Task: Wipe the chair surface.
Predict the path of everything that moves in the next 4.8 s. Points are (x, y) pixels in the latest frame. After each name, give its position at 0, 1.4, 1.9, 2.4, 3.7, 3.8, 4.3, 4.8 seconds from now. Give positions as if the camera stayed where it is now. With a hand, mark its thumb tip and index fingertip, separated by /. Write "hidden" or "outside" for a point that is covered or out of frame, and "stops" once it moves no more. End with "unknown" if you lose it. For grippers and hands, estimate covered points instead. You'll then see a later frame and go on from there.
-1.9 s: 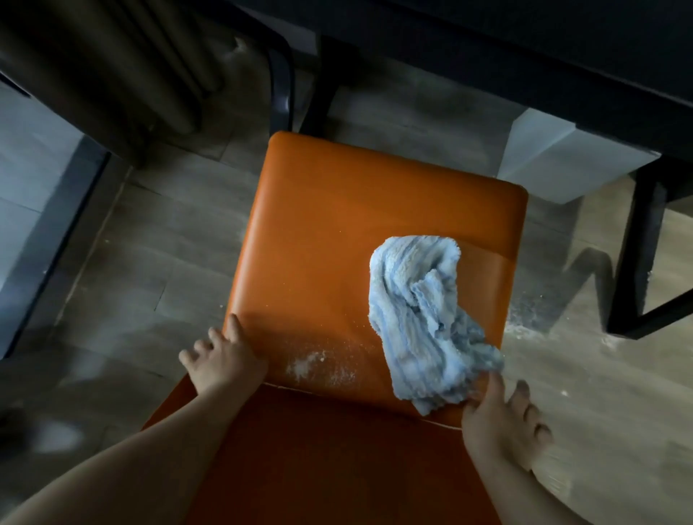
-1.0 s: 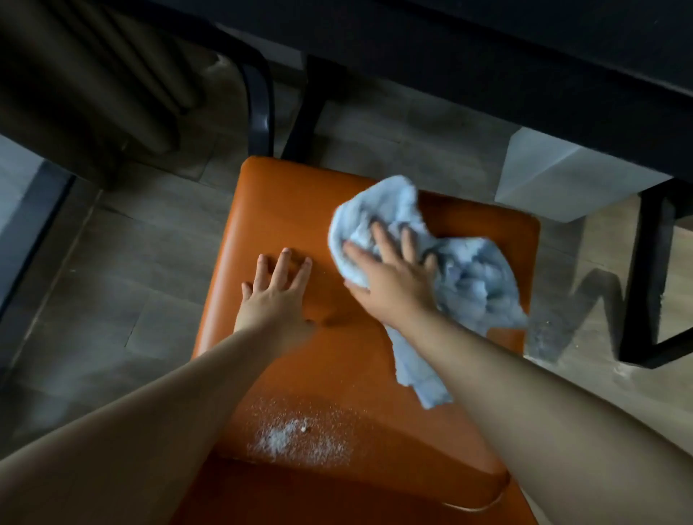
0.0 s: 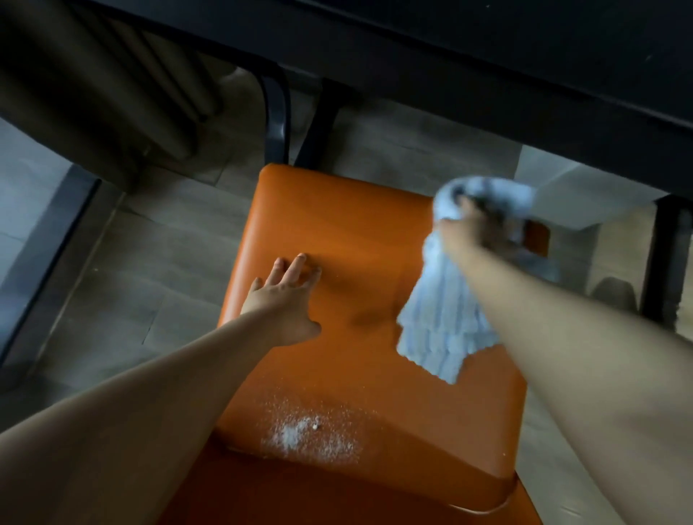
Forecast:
light blue striped cloth: (466, 271) (309, 211) (364, 275) (434, 311) (413, 307) (474, 289) (485, 300) (478, 310)
left hand: (320, 324)/(319, 260) (271, 318)/(262, 265) (274, 324)/(259, 266) (323, 324)/(305, 272) (315, 339)/(306, 278) (319, 339)/(305, 277) (309, 340)/(304, 280) (300, 335)/(301, 282)
right hand: (444, 221)/(460, 200) (237, 232)/(227, 207) (293, 305)/(278, 268) (363, 318)/(360, 279) (377, 354)/(350, 319) (434, 308)/(429, 271) (441, 332)/(441, 291) (417, 328)/(422, 288)

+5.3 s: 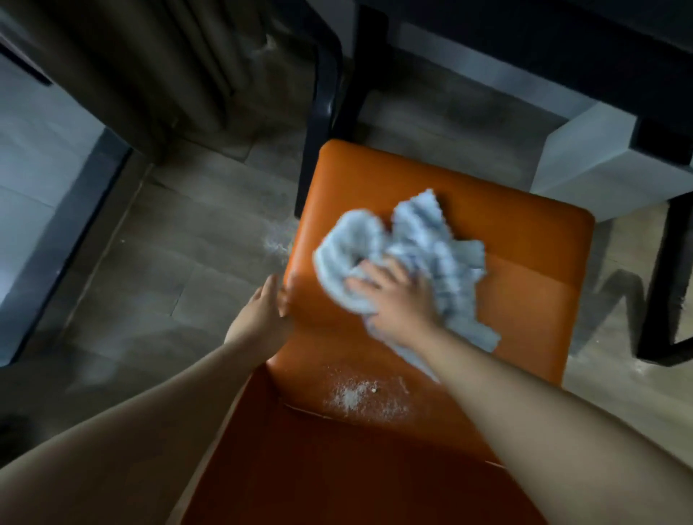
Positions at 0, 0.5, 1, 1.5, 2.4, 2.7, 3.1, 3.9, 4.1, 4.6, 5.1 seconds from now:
light blue striped cloth: (406, 276) (333, 261) (324, 274) (376, 247) (363, 204) (509, 247) (443, 245) (558, 330) (559, 374) (583, 366) (564, 316)
left hand: (290, 315)/(279, 281) (217, 306)/(220, 276) (204, 330)/(210, 296) (231, 332)/(232, 297) (292, 278)/(296, 238) (336, 254)/(339, 206) (360, 279)/(365, 230) (409, 300)/(409, 252) (410, 311)/(410, 262) (393, 343)/(400, 294) (370, 335)/(373, 283)
right hand: (368, 307)/(347, 271) (288, 294)/(262, 272) (301, 311)/(268, 299) (338, 268)/(326, 232) (299, 208)/(293, 184) (495, 205)/(523, 197) (387, 257)/(387, 219) (549, 301)/(576, 272) (556, 337)/(568, 309) (568, 353)/(581, 321) (522, 333)/(533, 295)

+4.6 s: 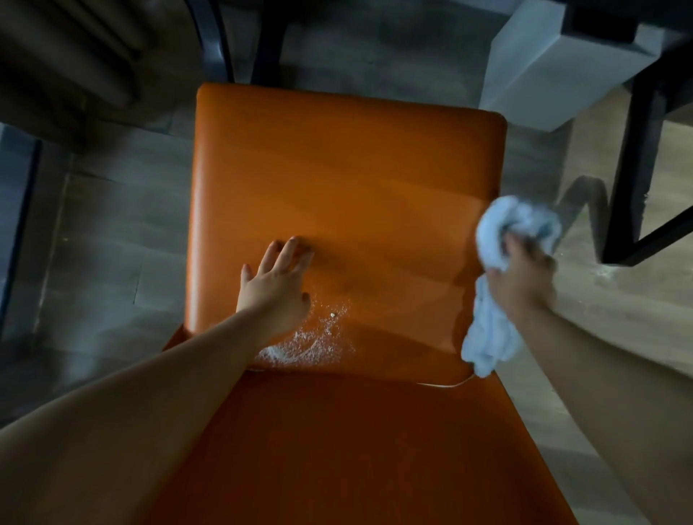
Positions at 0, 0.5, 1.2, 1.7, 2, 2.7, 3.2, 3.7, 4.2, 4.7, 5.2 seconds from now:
light blue striped cloth: (507, 279) (479, 232) (424, 248) (340, 188) (259, 251) (238, 268) (270, 281) (364, 270) (427, 271) (454, 298) (505, 306)
left hand: (308, 290)/(309, 240) (279, 286)/(274, 233) (214, 297)/(207, 248) (172, 299)/(164, 264) (142, 294)/(137, 259) (151, 319)/(160, 304) (154, 328)/(154, 301) (186, 321)/(191, 286) (210, 341)/(217, 298) (256, 330)/(250, 286) (312, 328)/(308, 280)
right hand: (491, 269)/(503, 235) (441, 257)/(448, 216) (367, 244)/(381, 205) (279, 185)/(284, 149) (229, 314)/(200, 297) (196, 319)/(163, 287) (234, 328)/(208, 301) (330, 309)/(307, 281) (381, 312)/(367, 288) (405, 319)/(406, 276) (469, 311)/(483, 273)

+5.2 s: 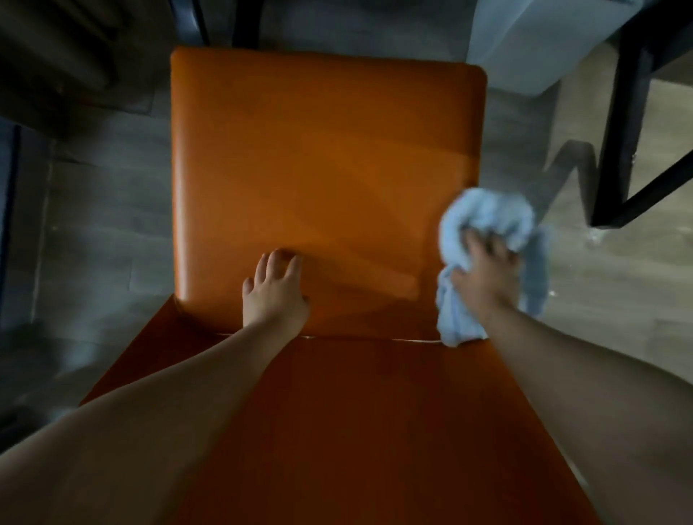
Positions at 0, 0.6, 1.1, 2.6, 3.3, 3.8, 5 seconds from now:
light blue striped cloth: (489, 260) (489, 233) (467, 183) (220, 234) (206, 80) (188, 184) (325, 261)
left hand: (301, 290)/(294, 244) (307, 252)/(301, 205) (288, 245)/(288, 200) (157, 281)/(158, 269) (123, 279)/(114, 252) (107, 313)/(108, 283) (208, 294)/(217, 255)
right hand: (455, 267)/(467, 229) (481, 214)/(508, 176) (442, 195)/(445, 157) (206, 281)/(176, 260) (170, 105)/(161, 69) (168, 233)/(149, 222) (281, 308)/(266, 271)

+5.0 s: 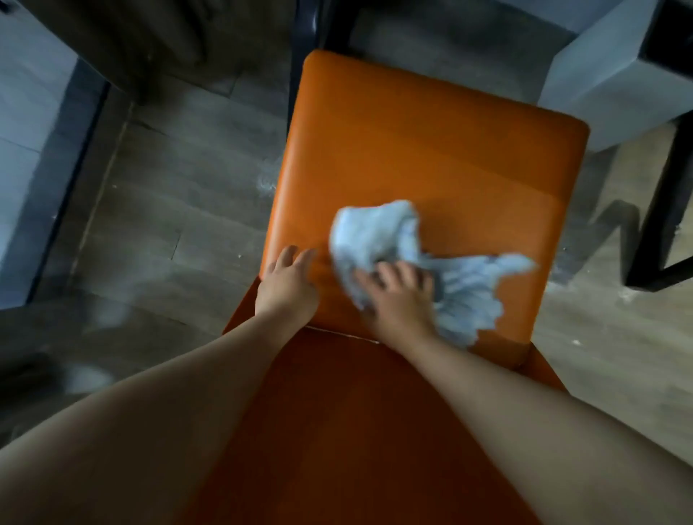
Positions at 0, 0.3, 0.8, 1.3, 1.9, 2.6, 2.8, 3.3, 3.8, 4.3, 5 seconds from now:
light blue striped cloth: (417, 273) (533, 272) (586, 314) (551, 325) (571, 341) (636, 345) (668, 331) (510, 297) (492, 295) (583, 294) (525, 315)
left hand: (302, 283)/(312, 246) (331, 287)/(337, 246) (391, 281)/(398, 240) (406, 301)/(411, 261) (397, 310)/(395, 271) (397, 310)/(395, 271) (386, 318)/(392, 278) (361, 304)/(354, 268) (375, 310)/(365, 275) (399, 313)/(392, 275) (388, 327)/(384, 290)
right hand: (366, 309)/(355, 271) (497, 293)/(510, 249) (573, 333)/(568, 303) (548, 359)/(532, 337) (517, 358)/(503, 341) (599, 339)/(590, 327) (580, 322)/(589, 315) (481, 334)/(458, 321) (455, 335)/(436, 319) (556, 341)/(547, 319) (518, 369)/(505, 351)

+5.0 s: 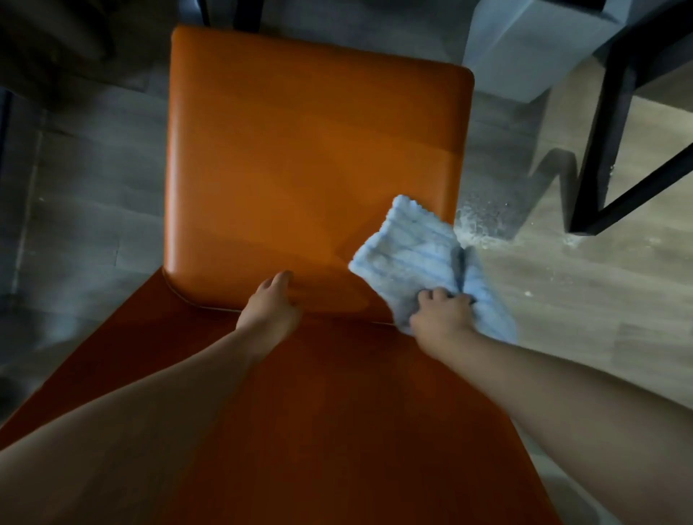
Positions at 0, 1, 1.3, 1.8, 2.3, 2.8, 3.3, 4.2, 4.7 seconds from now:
light blue striped cloth: (431, 271) (391, 154) (391, 145) (374, 152) (417, 118) (208, 159) (294, 274) (184, 324) (217, 327)
left hand: (292, 300)/(289, 265) (321, 216)/(321, 177) (312, 182)/(309, 135) (296, 195)/(290, 151) (232, 195)/(223, 153) (107, 229)/(94, 220) (137, 284)/(147, 272) (88, 323)/(109, 317) (113, 307)/(133, 295)
right hand: (425, 323)/(418, 308) (375, 194)/(392, 134) (375, 162)/(375, 118) (364, 167)/(366, 137) (396, 78)/(442, 72) (153, 216)/(142, 190) (260, 302)/(260, 283) (94, 307)/(120, 297) (143, 297)/(169, 284)

